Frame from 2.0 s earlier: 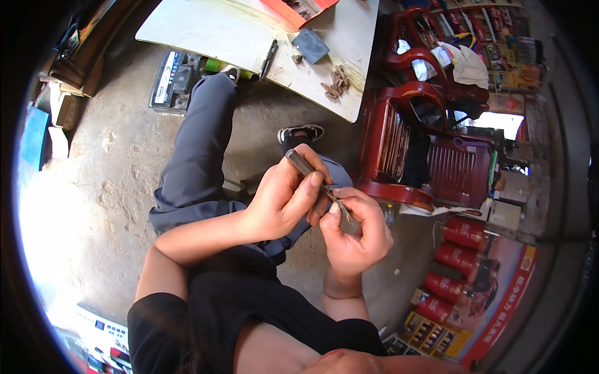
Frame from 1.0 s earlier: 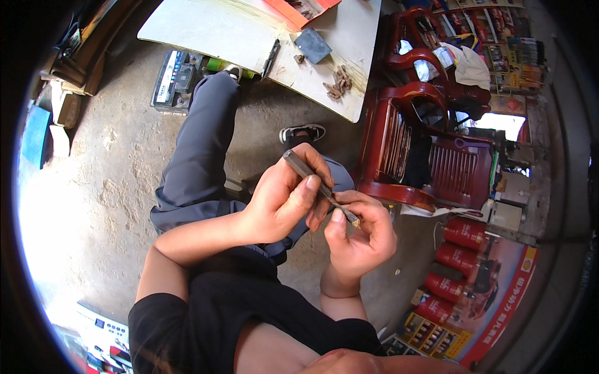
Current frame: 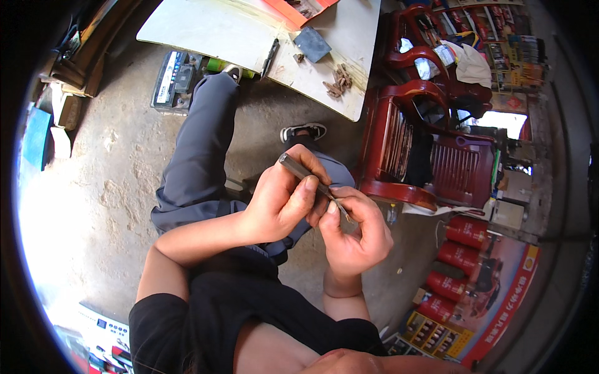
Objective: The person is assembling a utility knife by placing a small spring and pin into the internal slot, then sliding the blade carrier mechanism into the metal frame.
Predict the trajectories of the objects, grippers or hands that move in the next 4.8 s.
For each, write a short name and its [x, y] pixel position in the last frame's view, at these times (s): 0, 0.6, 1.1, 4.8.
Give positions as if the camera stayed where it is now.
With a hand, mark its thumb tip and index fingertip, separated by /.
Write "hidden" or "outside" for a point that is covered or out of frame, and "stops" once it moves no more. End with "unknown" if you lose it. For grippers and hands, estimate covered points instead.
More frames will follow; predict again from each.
slim gray metal tool: [304, 174] [307, 174] [305, 171] [267, 164]
gray sandpaper piece with yellow backing: [343, 209] [345, 207] [347, 208] [303, 179]
left hand: [314, 179]/[320, 181] [316, 178]/[321, 180] [312, 175]/[320, 180] [287, 179]/[284, 173]

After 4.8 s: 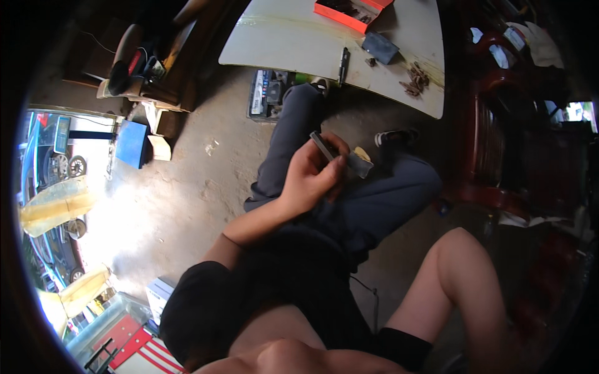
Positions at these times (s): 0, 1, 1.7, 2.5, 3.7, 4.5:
slim gray metal tool: [326, 150] [329, 145] [338, 169] [348, 159] [377, 184] [355, 166]
gray sandpaper piece with yellow backing: [359, 163] [365, 155] [371, 174] [410, 186] [392, 185] [385, 187]
left hand: [343, 161]/[343, 157] [345, 156]/[344, 150] [360, 182]/[358, 172] [366, 171]/[371, 161] [383, 196]/[389, 170] [367, 183]/[368, 176]

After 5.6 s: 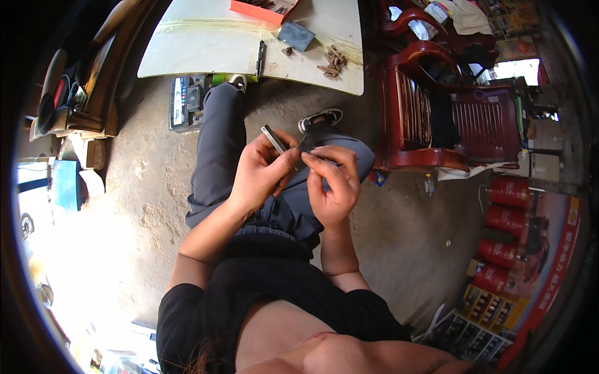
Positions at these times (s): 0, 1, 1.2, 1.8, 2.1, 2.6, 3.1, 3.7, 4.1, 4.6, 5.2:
slim gray metal tool: [277, 143] [287, 149] [278, 141] [269, 138] [294, 151] [283, 143] [285, 120] [274, 76] [270, 64] [302, 102] [281, 148]
gray sandpaper piece with yellow backing: [307, 146] [315, 152] [309, 152] [311, 134] [306, 143] [307, 142] [314, 119] [314, 98] [315, 85] [321, 90] [324, 129]
small gray sandpaper scrap: hidden hidden hidden hidden hidden hidden [305, 116] [288, 75] [281, 58] stops
left hand: [296, 151]/[295, 151] [300, 158]/[299, 159] [294, 150]/[292, 154] [292, 147]/[294, 128] [293, 153]/[296, 142] [296, 144]/[294, 137] [297, 123]/[293, 119] [285, 77]/[281, 83] [279, 65]/[276, 71] [302, 98]/[311, 80] [310, 137]/[312, 118]
right hand: [314, 165]/[313, 153] [310, 160]/[312, 149] [311, 160]/[312, 143] [322, 143]/[324, 140] [312, 145]/[317, 141] [311, 136]/[309, 137] [315, 117]/[314, 118] [320, 95]/[318, 97] [320, 85]/[318, 86] [323, 93]/[321, 90] [326, 133]/[324, 126]

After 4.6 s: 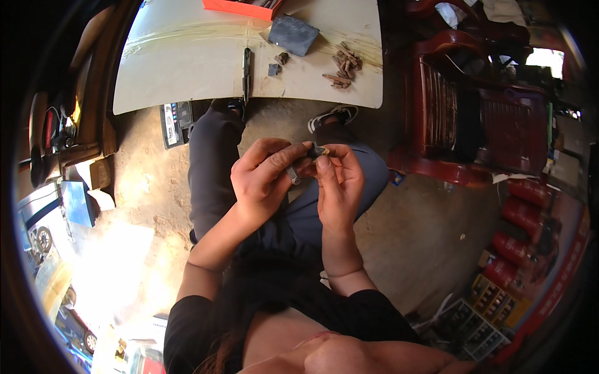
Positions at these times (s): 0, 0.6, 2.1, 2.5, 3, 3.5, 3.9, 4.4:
slim gray metal tool: [293, 174] [264, 269] [283, 305] [295, 295] [303, 309] [290, 297] [288, 303] [290, 306]
gray sandpaper piece with yellow backing: [319, 151] [314, 247] [339, 303] [353, 283] [342, 316] [317, 311] stops
left hand: [294, 162]/[303, 142] [298, 252]/[297, 243] [318, 301]/[322, 301] [322, 294]/[331, 288] [267, 294]/[305, 291] [245, 264]/[302, 291] [242, 269]/[294, 293] [243, 268]/[297, 297]
right hand: [322, 157]/[320, 149] [317, 251]/[315, 240] [347, 305]/[343, 294] [360, 288]/[356, 271] [340, 318]/[341, 308] [308, 309]/[320, 310] stops

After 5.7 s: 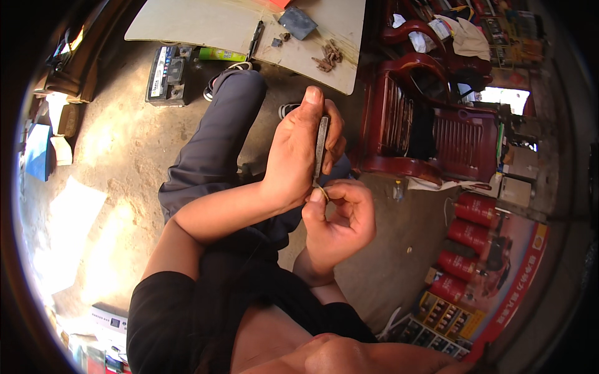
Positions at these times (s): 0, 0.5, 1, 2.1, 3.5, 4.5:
left hand: [305, 84]/[325, 141] [306, 87]/[321, 143] [309, 90]/[322, 144] [312, 85]/[323, 140] [319, 92]/[319, 142] [316, 90]/[318, 137]

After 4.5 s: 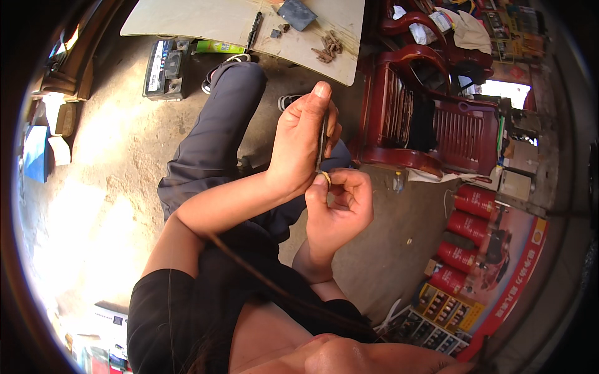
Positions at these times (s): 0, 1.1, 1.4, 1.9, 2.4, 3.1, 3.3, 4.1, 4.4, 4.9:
slim gray metal tool: [322, 142] [326, 141] [322, 140] [319, 139] [323, 142] [328, 143] [329, 143] [332, 147] stops
gray sandpaper piece with yellow backing: hidden [329, 185] [325, 183] [335, 185] [336, 181] [329, 175] [332, 173] [333, 178] stops
left hand: [318, 80]/[321, 129] [319, 78]/[327, 135] [317, 76]/[326, 134] [313, 75]/[323, 131] [318, 78]/[327, 136] [330, 83]/[331, 141] [330, 83]/[328, 141] [335, 91]/[332, 143] stops

